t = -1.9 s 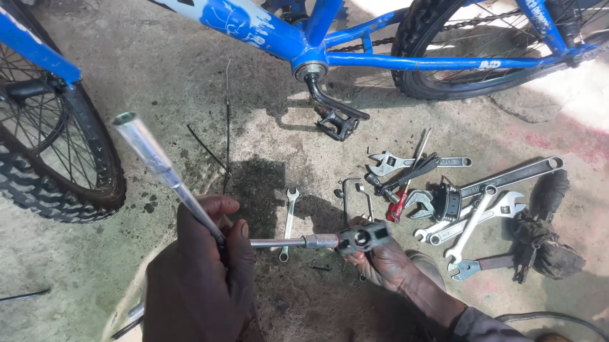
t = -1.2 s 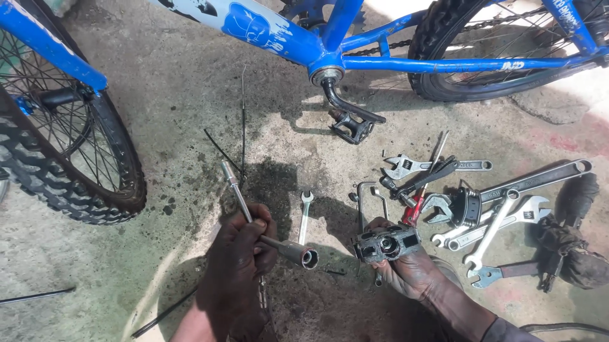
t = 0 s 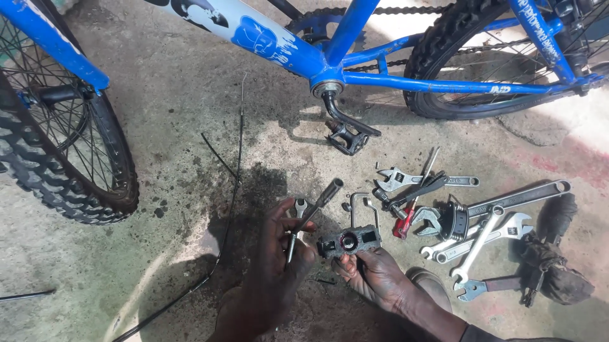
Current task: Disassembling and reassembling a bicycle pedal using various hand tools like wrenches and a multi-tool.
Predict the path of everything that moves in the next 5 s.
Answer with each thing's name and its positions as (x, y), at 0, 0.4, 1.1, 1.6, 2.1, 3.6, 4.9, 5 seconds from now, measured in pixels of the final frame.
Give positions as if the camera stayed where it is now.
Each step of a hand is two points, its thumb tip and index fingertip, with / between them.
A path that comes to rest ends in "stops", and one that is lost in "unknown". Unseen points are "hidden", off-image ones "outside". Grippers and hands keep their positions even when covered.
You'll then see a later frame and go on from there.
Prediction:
Y-shaped socket wrench: (295, 233) (288, 227) (319, 250) (375, 198) (405, 261) (334, 292) (287, 245) (315, 231)
black bicycle pedal: (349, 242) (333, 247) (359, 318) (323, 323) (292, 274) (292, 274) (302, 243) (303, 241)
left hand: (313, 250)/(295, 201) (334, 278)/(312, 237) (349, 300)/(339, 241) (317, 324)/(319, 310) (280, 292)/(288, 267) (296, 288)/(294, 259) (282, 238)/(305, 238) (311, 237)/(311, 238)
right hand: (353, 246)/(347, 251) (341, 252)/(333, 245) (356, 275)/(307, 242) (387, 196)/(368, 194) (400, 254)/(390, 254) (333, 295)/(317, 263) (283, 266)/(276, 224) (322, 280)/(324, 262)

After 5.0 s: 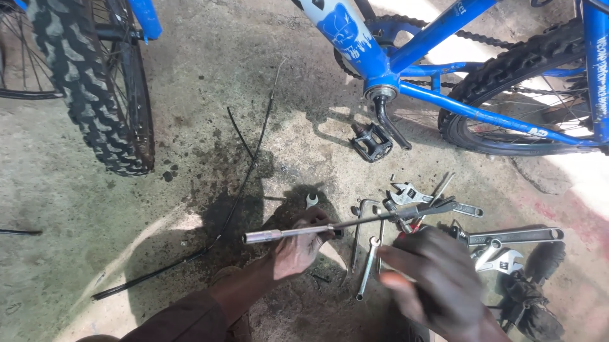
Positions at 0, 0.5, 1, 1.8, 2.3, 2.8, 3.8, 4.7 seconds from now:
Y-shaped socket wrench: (338, 226) (336, 235) (335, 226) (340, 232) (338, 230) (343, 242) (433, 247) (465, 238)
small combination wrench: (367, 268) (370, 258) (382, 271) (421, 311) (411, 326) (351, 285) stops
left hand: (332, 231)/(332, 232) (334, 236)/(341, 232) (332, 234)/(326, 223) (331, 242)/(335, 232) (334, 236)/(337, 229) (306, 258)/(321, 226) (320, 241)/(334, 229) (315, 238)/(316, 221)
right hand: (380, 275)/(381, 258) (378, 282)/(382, 274) (415, 306)/(422, 317) (363, 306)/(354, 309) (377, 300)/(367, 299) (341, 274)/(350, 235) (430, 256)/(423, 253) (467, 234)/(449, 236)

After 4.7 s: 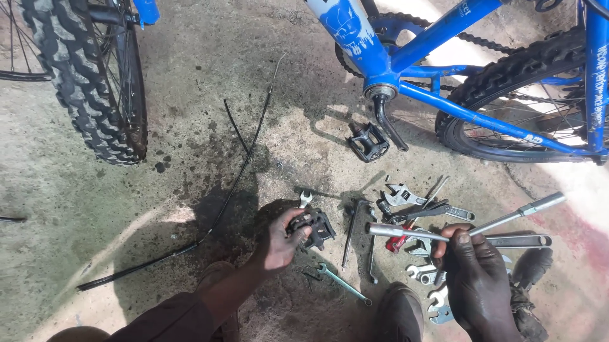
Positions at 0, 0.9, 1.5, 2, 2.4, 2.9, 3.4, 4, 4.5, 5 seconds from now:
Y-shaped socket wrench: (459, 237) (437, 245) (391, 247) (394, 244) (425, 235) (439, 219) (443, 214) stops
dark dirty rag: (528, 318) (528, 318) (528, 318) (528, 318) (528, 318) (528, 318) (528, 318) (528, 318) (528, 318) (528, 289)
small metal nut: hidden hidden hidden hidden hidden hidden hidden (313, 225) (332, 239) (335, 247)
left hand: (309, 234)/(310, 217) (259, 187)/(290, 192) (273, 205)/(290, 210) (277, 209)/(291, 213) (290, 219)/(295, 215) (283, 224)/(291, 220) (285, 236)/(295, 232) (309, 237)/(312, 218) (328, 246)/(332, 235) (332, 253)/(335, 244)
right hand: (460, 234)/(442, 235) (433, 251)/(434, 243) (387, 251)/(382, 237) (387, 242)/(381, 234) (423, 228)/(417, 229) (437, 235)/(447, 238) (334, 207)/(329, 195) (315, 233)/(318, 229) (421, 250)/(414, 238) (547, 284)/(543, 287)

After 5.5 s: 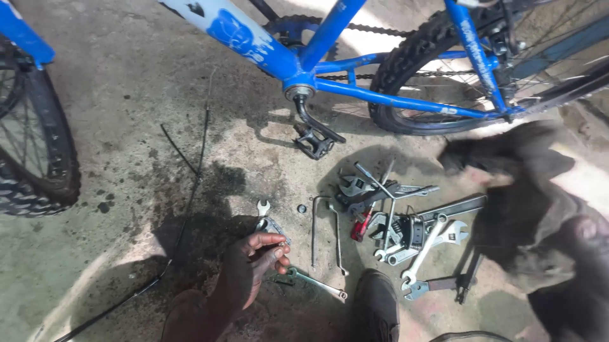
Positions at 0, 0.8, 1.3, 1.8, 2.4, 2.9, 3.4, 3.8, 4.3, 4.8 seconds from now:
dark dirty rag: (441, 239) (353, 204) (345, 208) (343, 213) (341, 214) (344, 213) (347, 209) (347, 207) (421, 187) (397, 172)
small metal nut: (285, 243) (310, 248) hidden hidden hidden hidden (317, 260) (319, 271) (320, 285) (309, 287)
left hand: (279, 254)/(284, 240) (306, 258)/(316, 248) (314, 273)/(316, 269) (309, 267)/(310, 271) (308, 262)/(313, 269) (304, 259)/(310, 264) (312, 269)/(307, 260) (313, 278)/(310, 271) (318, 294)/(315, 284) (306, 296)/(305, 297)

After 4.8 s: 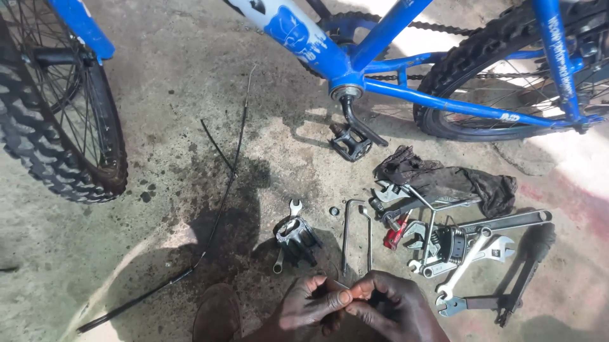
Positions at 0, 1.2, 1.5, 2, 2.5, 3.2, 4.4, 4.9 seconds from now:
black bicycle pedal: (298, 239) (303, 234) (323, 250) (323, 262) (331, 261) (342, 272) (347, 271) (343, 280)
small metal nut: (348, 291) (357, 278) (361, 278) (359, 278) (353, 269) (350, 272) hidden hidden
left hand: (344, 299)/(342, 300) (299, 251)/(288, 235) (314, 270)/(307, 249) (318, 269)/(314, 247) (333, 278)/(324, 245) (339, 298)/(332, 254) (339, 289)/(345, 260) (337, 285)/(344, 263)
right hand: (353, 309)/(353, 306) (361, 283)/(359, 282) (367, 283)/(372, 283) (367, 282)/(364, 277) (359, 281)/(358, 274) (355, 280)/(355, 275) (359, 284)/(356, 276) (354, 286)/(352, 275)

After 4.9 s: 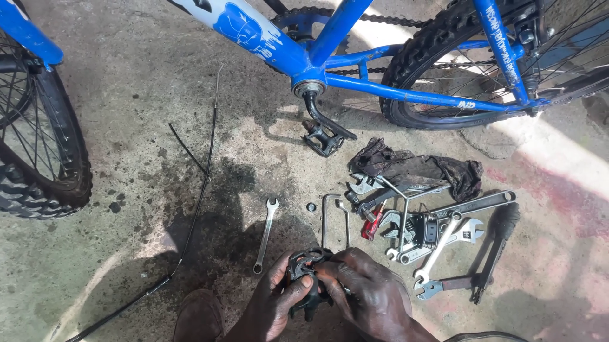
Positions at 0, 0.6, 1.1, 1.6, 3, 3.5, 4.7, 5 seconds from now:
black bicycle pedal: (309, 276) (299, 270) (253, 235) (283, 248) (287, 247) (288, 251) (297, 259) (296, 278)
left hand: (309, 281)/(316, 259) (291, 271)/(302, 252) (243, 240)/(250, 219) (278, 265)/(285, 238) (283, 266)/(285, 236) (286, 268)/(290, 240) (288, 266)/(296, 243) (283, 260)/(302, 261)
right hand: (323, 281)/(321, 270) (362, 201)/(359, 195) (309, 265)/(303, 277) (300, 270)/(303, 251) (327, 247)/(323, 248) (315, 267)/(315, 256) (338, 229)/(307, 231) (329, 242)/(308, 256)

